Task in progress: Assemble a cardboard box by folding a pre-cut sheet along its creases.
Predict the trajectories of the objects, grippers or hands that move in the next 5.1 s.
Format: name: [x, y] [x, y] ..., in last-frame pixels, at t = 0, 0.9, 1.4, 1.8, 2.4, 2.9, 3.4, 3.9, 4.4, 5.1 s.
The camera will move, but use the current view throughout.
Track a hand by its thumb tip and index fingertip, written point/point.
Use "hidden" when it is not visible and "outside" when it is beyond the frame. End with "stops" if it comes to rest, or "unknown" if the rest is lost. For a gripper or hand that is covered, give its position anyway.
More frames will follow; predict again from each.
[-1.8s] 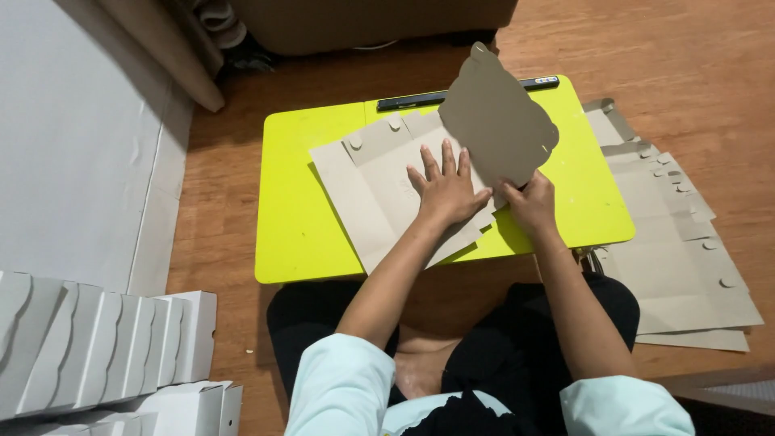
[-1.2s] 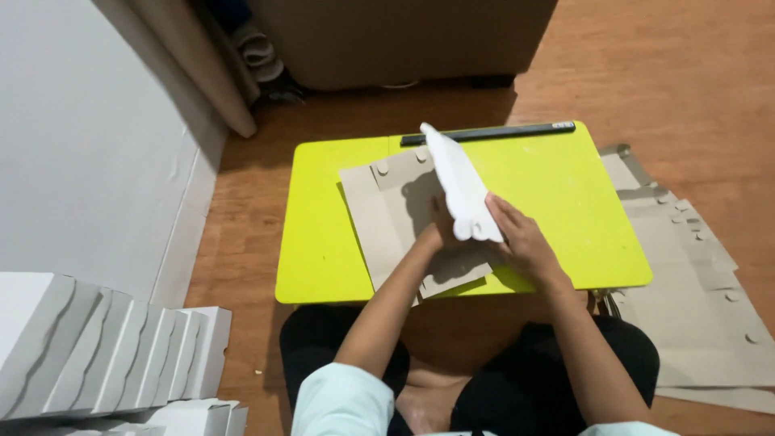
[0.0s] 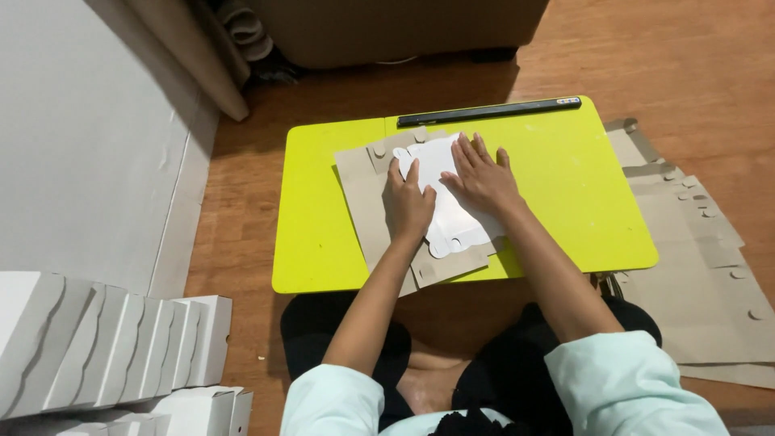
pre-cut cardboard box sheet, brown and white: [424, 212] [424, 211] [420, 215] [418, 216] [425, 209] [422, 206] [424, 209] [425, 213] [425, 206] [454, 192]
left hand: [427, 190]/[413, 163] [398, 163]/[394, 148] [408, 163]/[408, 156] [405, 163]/[406, 157] [407, 158]/[410, 152] [404, 156]/[408, 151] [405, 158]/[410, 151] [409, 161]/[412, 154] [394, 157]/[401, 142] [424, 169]/[429, 161]
right hand: [439, 171]/[452, 147] [438, 172]/[457, 145] [442, 172]/[459, 146] [444, 171]/[453, 147] [428, 271]/[421, 239] [438, 256]/[424, 216] [431, 253]/[426, 213] [443, 220]/[435, 206] [443, 212]/[434, 203] [564, 167]/[564, 163]

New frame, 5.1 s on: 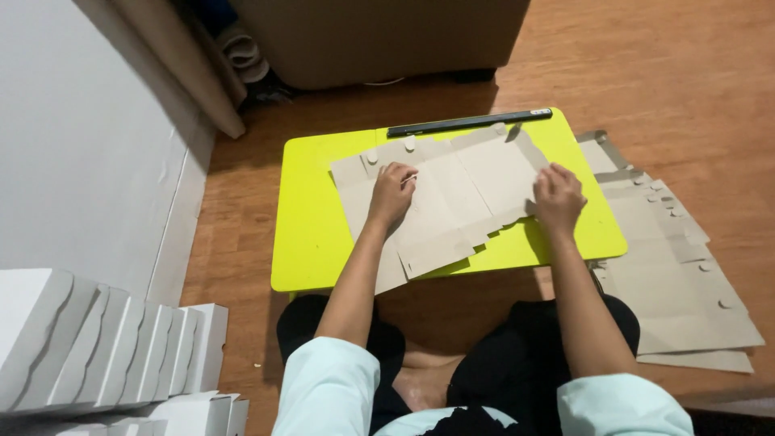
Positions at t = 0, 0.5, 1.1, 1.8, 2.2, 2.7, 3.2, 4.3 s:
pre-cut cardboard box sheet, brown and white: [442, 202] [436, 212] [439, 182] [417, 180] [410, 174] stops
left hand: [413, 180]/[417, 173] [374, 185]/[374, 163] [359, 207]/[349, 186] [363, 230]/[358, 213] [352, 226]/[329, 196] [368, 231]/[317, 203] [418, 263]/[408, 233] [405, 248]/[358, 209]
right hand: [542, 176]/[542, 173] [555, 194]/[559, 172] [514, 92]/[522, 68] [485, 221]/[495, 197] [485, 223]/[494, 192] [496, 232]/[522, 202] [467, 242]/[460, 229] [455, 233]/[483, 194]

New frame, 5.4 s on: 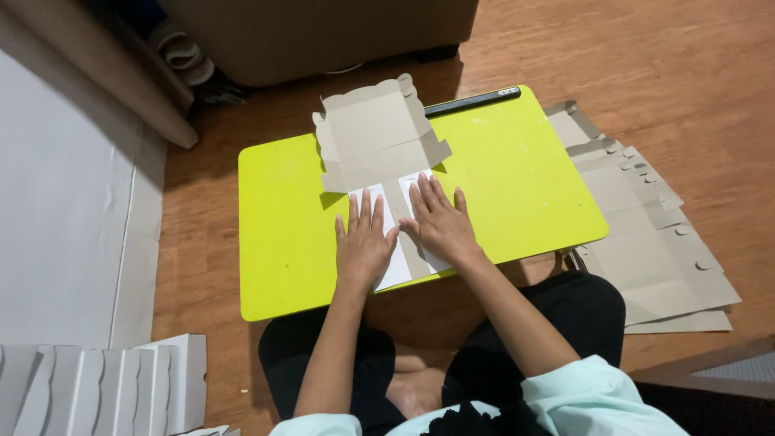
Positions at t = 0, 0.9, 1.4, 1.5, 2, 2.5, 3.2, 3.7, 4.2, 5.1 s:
pre-cut cardboard box sheet, brown and white: [387, 178] [392, 176] [396, 182] [396, 185] [396, 196] [394, 207] [394, 209] [398, 213] [405, 213] [406, 223]
left hand: [400, 225]/[382, 200] [401, 223]/[384, 190] [379, 187]/[381, 174] [388, 194]/[382, 173] [393, 199]/[382, 179] [388, 210]/[376, 190] [355, 185]/[336, 171] [347, 149]/[341, 139] [358, 158]/[359, 151] [364, 163]/[364, 148]
right hand: [395, 217]/[411, 190] [396, 185]/[407, 164] [396, 197]/[409, 172] [394, 197]/[407, 174] [394, 205]/[406, 185] [435, 157]/[452, 138] [378, 172]/[387, 149] [373, 170]/[381, 151] [436, 130]/[442, 118] [390, 152]/[402, 138]

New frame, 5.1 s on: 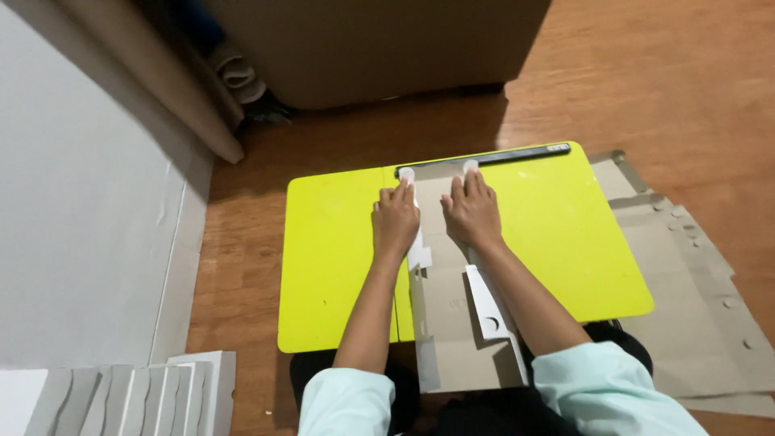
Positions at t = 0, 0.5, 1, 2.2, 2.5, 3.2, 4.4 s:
pre-cut cardboard box sheet, brown and white: [451, 276] [450, 258] [438, 267] [434, 253] [431, 256] [435, 238] [431, 240]
left hand: [410, 206]/[411, 189] [363, 202]/[360, 185] [459, 338]/[425, 285] [400, 351]/[443, 334] [407, 352]/[419, 333] [389, 354]/[372, 310] [432, 298]/[411, 272]
right hand: [440, 196]/[453, 179] [564, 197]/[559, 186] [460, 354]/[482, 299] [512, 347]/[492, 350] [518, 338]/[521, 334] [497, 340]/[498, 306] [452, 297]/[459, 269]

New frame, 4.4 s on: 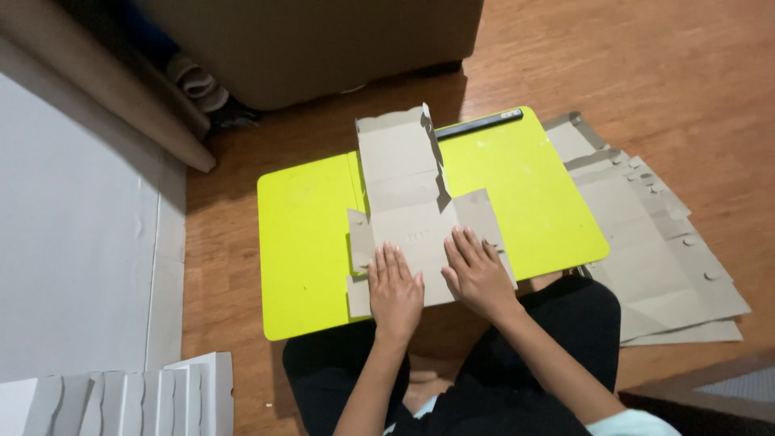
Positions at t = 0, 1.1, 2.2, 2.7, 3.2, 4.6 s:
pre-cut cardboard box sheet, brown and white: [414, 218] [410, 230] [410, 238] [410, 233] [407, 222] [409, 267]
left hand: [421, 273]/[398, 250] [401, 297]/[386, 287] [442, 326]/[424, 273] [423, 326]/[410, 273] [391, 322]/[373, 280] [349, 292]/[369, 289]
right hand: [440, 269]/[444, 241] [495, 276]/[484, 266] [431, 326]/[422, 272] [437, 318]/[431, 264] [484, 294]/[477, 250] [509, 338]/[462, 284]

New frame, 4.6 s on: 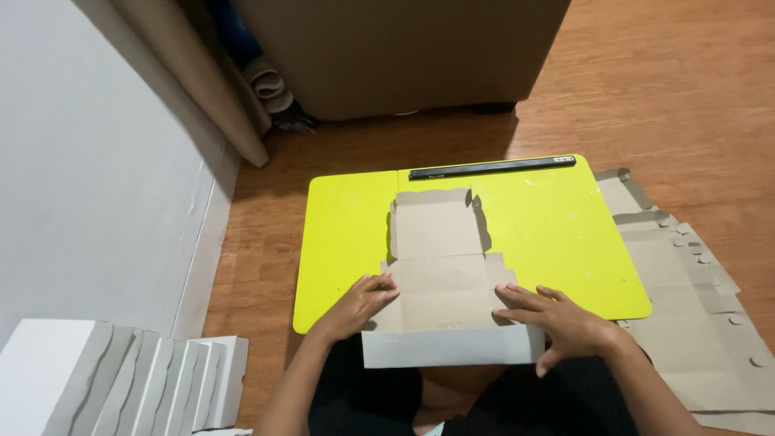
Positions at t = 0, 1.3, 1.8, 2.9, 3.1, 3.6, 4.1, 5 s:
pre-cut cardboard box sheet, brown and white: [443, 285] [449, 266] [448, 251] [456, 252] [454, 252] [451, 251] [451, 253] [443, 252]
left hand: [385, 296]/[403, 298] [385, 306]/[382, 283] [397, 265]/[374, 259] [409, 262]/[401, 223] [478, 290]/[486, 256] [485, 295]/[484, 262] [467, 283]/[460, 253] [400, 288]/[393, 261]
right hand: [537, 377]/[496, 312] [523, 303]/[526, 300] [509, 261]/[524, 272] [513, 272]/[532, 231] [512, 270]/[530, 227] [515, 260]/[532, 226] [463, 275]/[466, 251] [485, 266]/[496, 241]

